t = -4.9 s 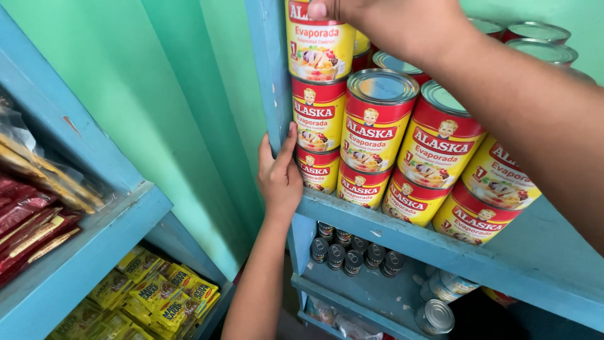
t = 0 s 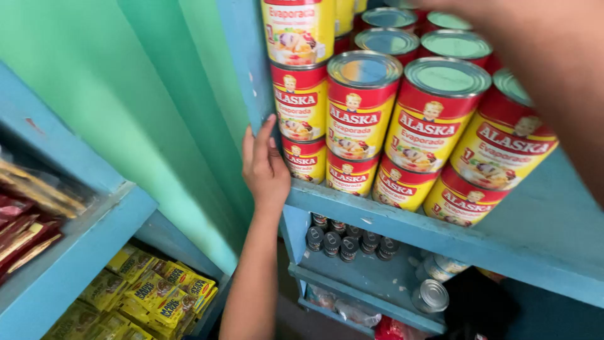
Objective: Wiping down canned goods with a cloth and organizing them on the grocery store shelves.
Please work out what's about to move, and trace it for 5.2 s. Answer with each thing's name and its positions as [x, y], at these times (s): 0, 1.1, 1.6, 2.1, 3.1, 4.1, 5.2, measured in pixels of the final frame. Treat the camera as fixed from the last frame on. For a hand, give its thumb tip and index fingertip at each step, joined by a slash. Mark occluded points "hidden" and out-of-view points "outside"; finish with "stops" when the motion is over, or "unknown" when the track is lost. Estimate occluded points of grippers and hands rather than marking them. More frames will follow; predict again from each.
red and yellow Alaska milk can: [491, 275] [491, 275] hidden hidden [511, 317] [535, 311] [535, 288]
black cloth: [479, 304] [479, 304] [479, 304] [479, 304] [464, 299] [485, 324] [493, 311]

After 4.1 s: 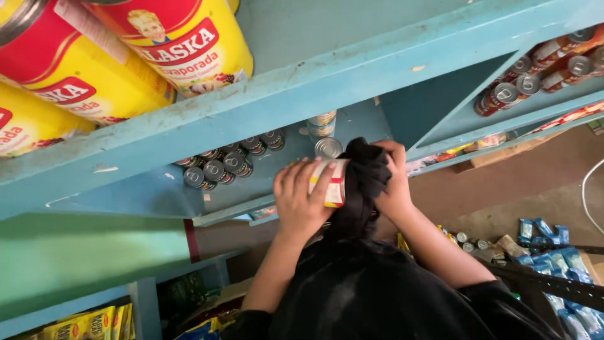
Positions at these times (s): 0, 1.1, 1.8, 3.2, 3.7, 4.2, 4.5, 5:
red and yellow Alaska milk can: [323, 182] [320, 171] [314, 170] [319, 184] [316, 185] [317, 182] [325, 195] [323, 199]
black cloth: [361, 184] [348, 162] [342, 152] [354, 193] [363, 198] [359, 207] [367, 219] [359, 243]
left hand: [340, 186]/[337, 162] [326, 172]/[330, 151] [328, 175]/[326, 144] [338, 193]/[329, 163] [332, 191]/[330, 169] [331, 193]/[331, 164] [345, 207]/[345, 179] [332, 213]/[340, 188]
right hand: [366, 172]/[367, 157] [350, 206]/[350, 171] [343, 193]/[343, 160] [344, 177]/[350, 167] [348, 177]/[358, 173] [338, 203]/[346, 200] [364, 186]/[367, 178] [343, 220]/[354, 214]

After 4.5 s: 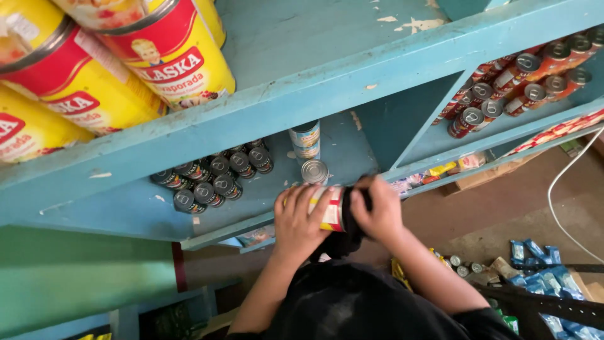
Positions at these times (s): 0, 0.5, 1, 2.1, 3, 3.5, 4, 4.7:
red and yellow Alaska milk can: [322, 208] [319, 213] [291, 211] [292, 210] [290, 206] [289, 203] [294, 203] [296, 205]
black cloth: [350, 217] [344, 235] [319, 219] [314, 226] [322, 216] [314, 214] [323, 211] [322, 215]
left hand: [338, 215]/[335, 186] [326, 222]/[331, 195] [303, 219]/[303, 193] [301, 216]/[304, 197] [304, 216]/[301, 190] [298, 209]/[295, 185] [309, 210]/[306, 188] [308, 210]/[308, 190]
right hand: [355, 195]/[357, 186] [337, 228]/[346, 222] [314, 209]/[325, 200] [311, 219]/[323, 218] [323, 196]/[334, 197] [296, 219]/[304, 221] [322, 190]/[332, 190] [320, 195]/[330, 197]

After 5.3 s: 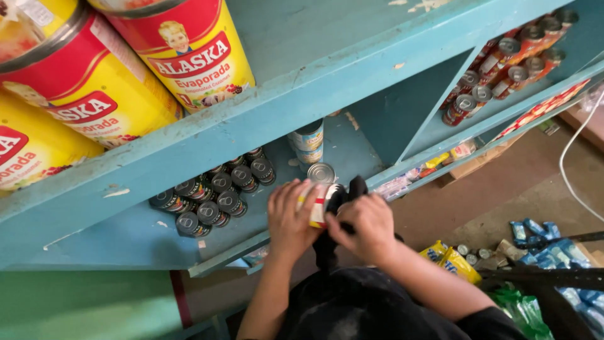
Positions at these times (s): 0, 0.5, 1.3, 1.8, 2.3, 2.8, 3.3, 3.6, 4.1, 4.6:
red and yellow Alaska milk can: [314, 205] [315, 208] [325, 203] [328, 210] [325, 206] [331, 214] [329, 205] [326, 203] [331, 207] [349, 202]
black cloth: [340, 212] [348, 213] [351, 213] [359, 212] [351, 213] [364, 214] [356, 214] [354, 214] [364, 216] [386, 205]
left hand: [325, 212]/[322, 185] [327, 212]/[325, 190] [334, 209]/[332, 183] [343, 217]/[339, 191] [338, 212]/[333, 184] [344, 220]/[342, 193] [336, 214]/[337, 185] [338, 212]/[334, 185] [345, 213]/[348, 189] [359, 217]/[356, 184]
right hand: [327, 217]/[341, 219] [345, 190]/[358, 191] [341, 217]/[352, 216] [362, 185]/[373, 182] [343, 217]/[350, 215] [362, 191]/[372, 187] [348, 213]/[357, 212] [352, 208]/[359, 204] [362, 198]/[371, 192] [378, 198]/[387, 197]

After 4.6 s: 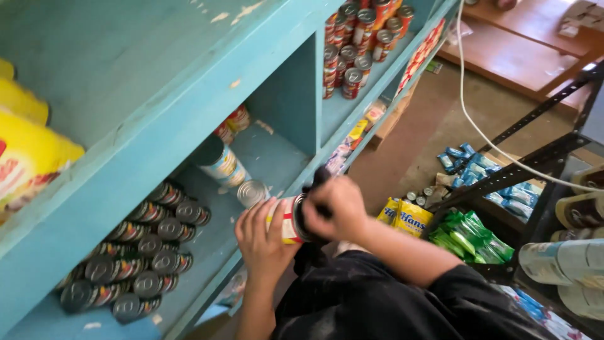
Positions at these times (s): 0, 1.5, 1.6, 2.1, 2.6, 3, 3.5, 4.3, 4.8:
red and yellow Alaska milk can: [286, 220] [283, 225] [289, 228] [279, 229] [278, 232] [284, 228] [268, 228] [262, 239] [264, 231]
black cloth: [317, 208] [308, 214] [314, 210] [308, 212] [299, 218] [307, 212] [292, 228] stops
left hand: [303, 228]/[283, 202] [301, 227]/[282, 206] [305, 226]/[294, 205] [293, 229]/[279, 208] [298, 234]/[281, 211] [302, 229]/[287, 205] [289, 234]/[263, 205] [280, 236]/[258, 217] [270, 232]/[256, 213]
right hand: [309, 205]/[313, 201] [297, 236]/[306, 239] [303, 206]/[318, 212] [299, 208]/[319, 208] [290, 226]/[311, 232] [294, 204]/[306, 207] [282, 225]/[279, 203] [274, 202]/[291, 202] [287, 234]/[295, 227]

